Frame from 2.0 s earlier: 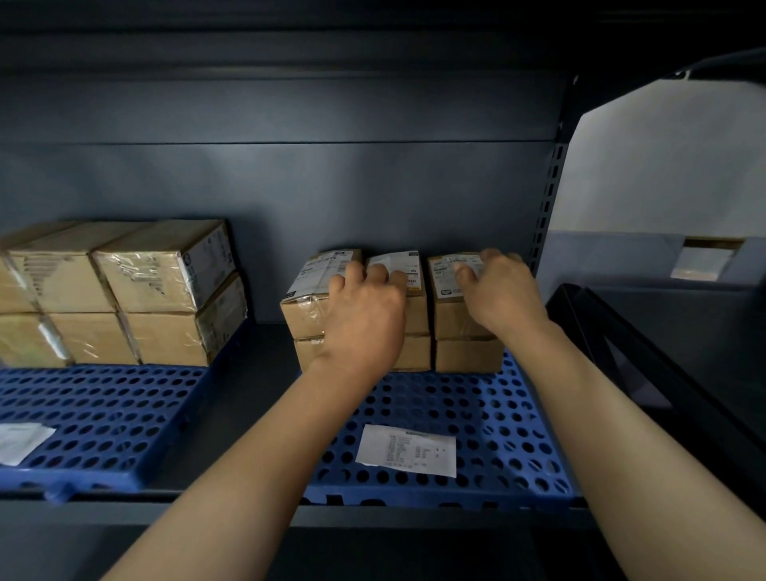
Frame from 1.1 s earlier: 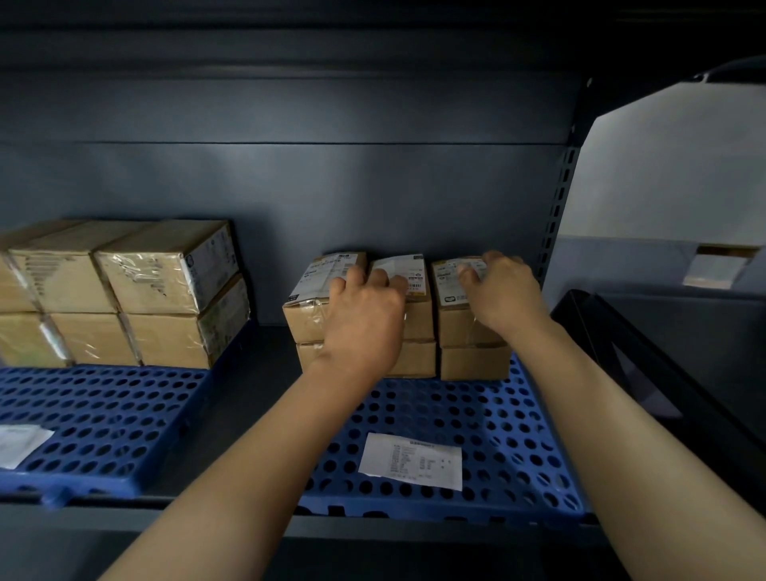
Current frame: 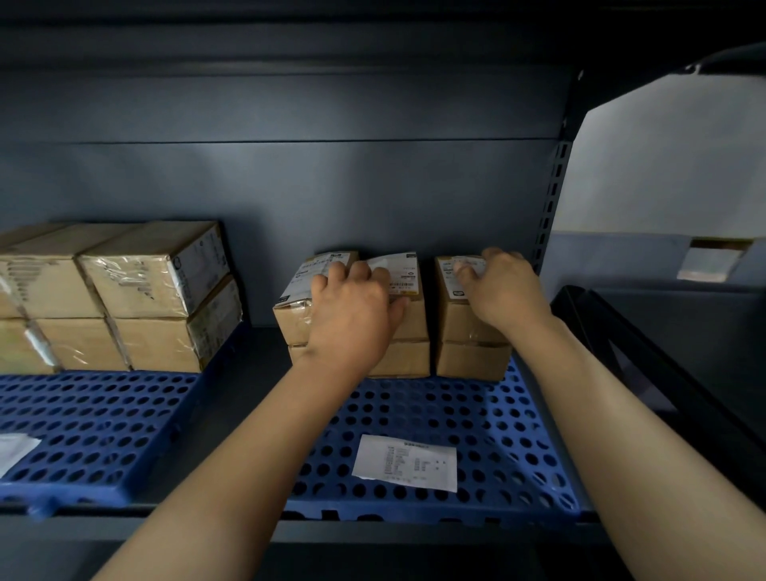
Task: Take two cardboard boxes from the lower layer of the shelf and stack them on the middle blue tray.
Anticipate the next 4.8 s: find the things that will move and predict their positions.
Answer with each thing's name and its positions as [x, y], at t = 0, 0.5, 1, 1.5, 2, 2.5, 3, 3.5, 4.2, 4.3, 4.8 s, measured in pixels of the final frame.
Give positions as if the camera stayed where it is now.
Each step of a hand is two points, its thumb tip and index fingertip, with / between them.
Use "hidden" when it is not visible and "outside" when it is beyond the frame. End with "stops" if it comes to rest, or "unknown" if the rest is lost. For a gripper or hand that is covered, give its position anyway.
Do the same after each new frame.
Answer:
small cardboard box with white label: [306, 297] [324, 294] [329, 295] [340, 293] [342, 294] [342, 295] [340, 294] [337, 293] [345, 300] stops
left hand: [404, 291]/[380, 274] [376, 285]/[336, 270] [357, 281]/[314, 283] [366, 278]/[320, 278] [363, 279]/[319, 279] [373, 289]/[321, 277] [368, 278]/[321, 270] [358, 272]/[316, 273] [355, 266]/[320, 245] [361, 265]/[342, 237] [411, 303]/[417, 280]
right hand: [462, 257]/[481, 256] [447, 257]/[469, 256] [453, 255]/[479, 251] [467, 252]/[484, 263] [471, 252]/[483, 265] [459, 248]/[476, 263] [460, 253]/[478, 262] [458, 252]/[475, 271] [422, 265]/[436, 249] [420, 275]/[427, 255] [467, 321]/[469, 288]

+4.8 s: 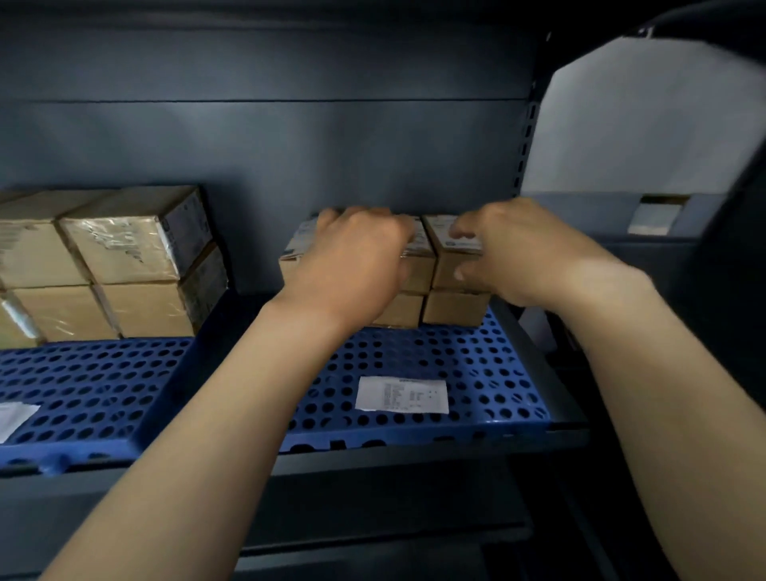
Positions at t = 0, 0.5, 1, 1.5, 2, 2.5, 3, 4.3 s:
left hand: [405, 246]/[408, 227] [512, 466]/[534, 442] unknown
right hand: [455, 261]/[454, 234] [574, 512]/[583, 461] unknown

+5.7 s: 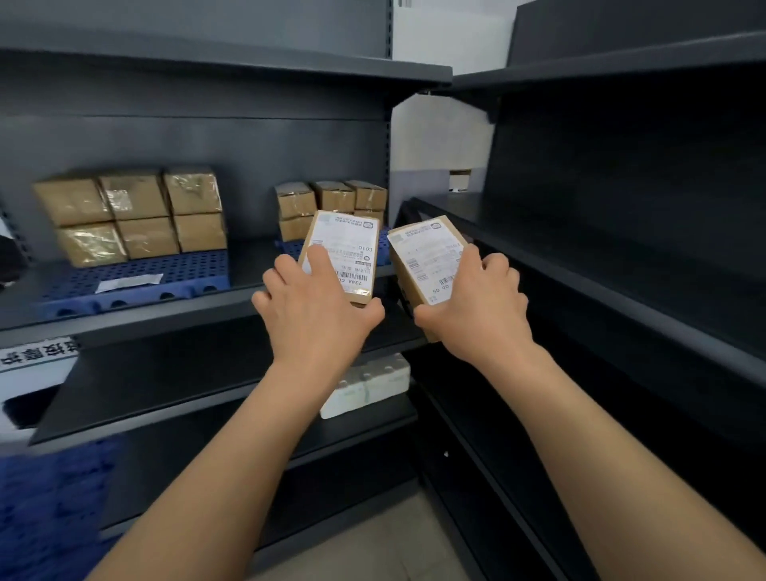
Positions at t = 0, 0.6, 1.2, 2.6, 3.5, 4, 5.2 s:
small cardboard box with white label: [342, 255] [312, 199] [295, 173] [295, 176] [288, 175] [298, 174] [297, 175]
small cardboard box with white label: [429, 266] [383, 192] [361, 164] [325, 170] [318, 170] [326, 169] [332, 171]
left hand: [378, 297]/[317, 251] [347, 222]/[299, 190] [324, 187]/[282, 164] [304, 157]/[280, 159] [290, 153]/[270, 158] [297, 150]/[281, 156] [296, 140]/[281, 133]
right hand: [412, 306]/[461, 245] [374, 221]/[403, 183] [355, 184]/[379, 159] [315, 146]/[328, 159] [313, 145]/[326, 147] [318, 145]/[331, 147] [319, 145]/[327, 138]

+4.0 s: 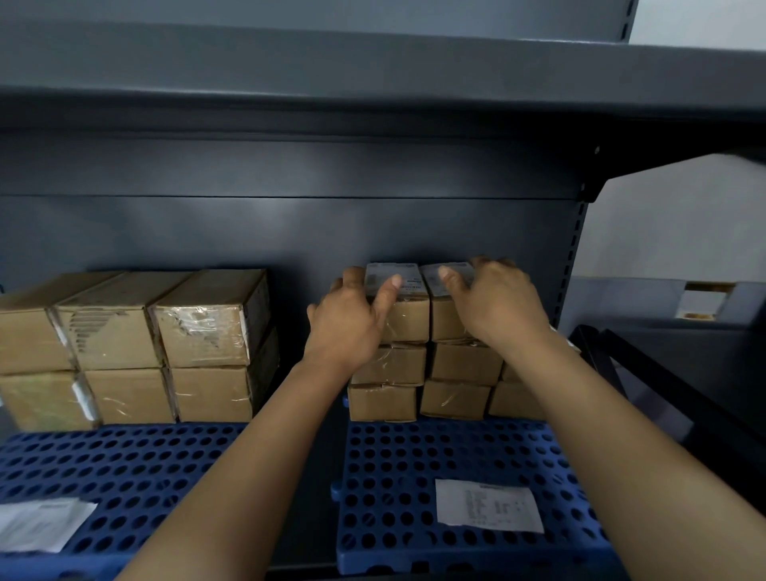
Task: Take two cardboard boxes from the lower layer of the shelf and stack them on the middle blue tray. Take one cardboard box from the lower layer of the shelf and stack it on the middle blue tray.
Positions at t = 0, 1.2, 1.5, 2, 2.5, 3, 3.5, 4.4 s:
left hand: [396, 276]/[369, 274] [396, 260]/[372, 240] [472, 282]/[460, 263] [637, 509]/[641, 471] unknown
right hand: [442, 265]/[468, 262] [444, 270]/[464, 249] [501, 290]/[514, 269] [715, 556]/[729, 551] unknown

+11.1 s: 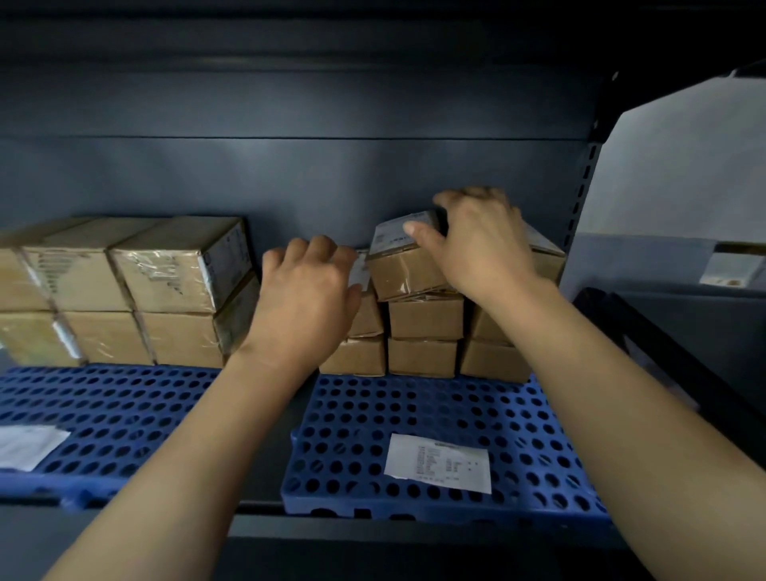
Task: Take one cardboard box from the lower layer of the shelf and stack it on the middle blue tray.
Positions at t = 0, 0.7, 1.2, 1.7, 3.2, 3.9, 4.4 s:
small cardboard box with white label: [356, 254] [356, 254] [275, 343] [268, 334] [356, 252] [353, 249] [362, 249]
small cardboard box with white label: [409, 255] [421, 250] [421, 250] [421, 250] [421, 250] [425, 253] [435, 253]
small cardboard box with white label: [536, 254] [536, 254] [536, 254] [536, 254] [496, 250] [495, 250] [502, 251]
left hand: [346, 292]/[339, 261] [270, 356]/[259, 329] [288, 366]/[240, 348] [288, 353]/[237, 339] [348, 296]/[319, 218] [357, 289]/[322, 224] [372, 285]/[335, 212]
right hand: [407, 216]/[437, 194] [314, 285]/[333, 272] [295, 348]/[314, 334] [300, 341]/[322, 329] [475, 226]/[518, 223] [479, 220]/[528, 215] [496, 210]/[537, 214]

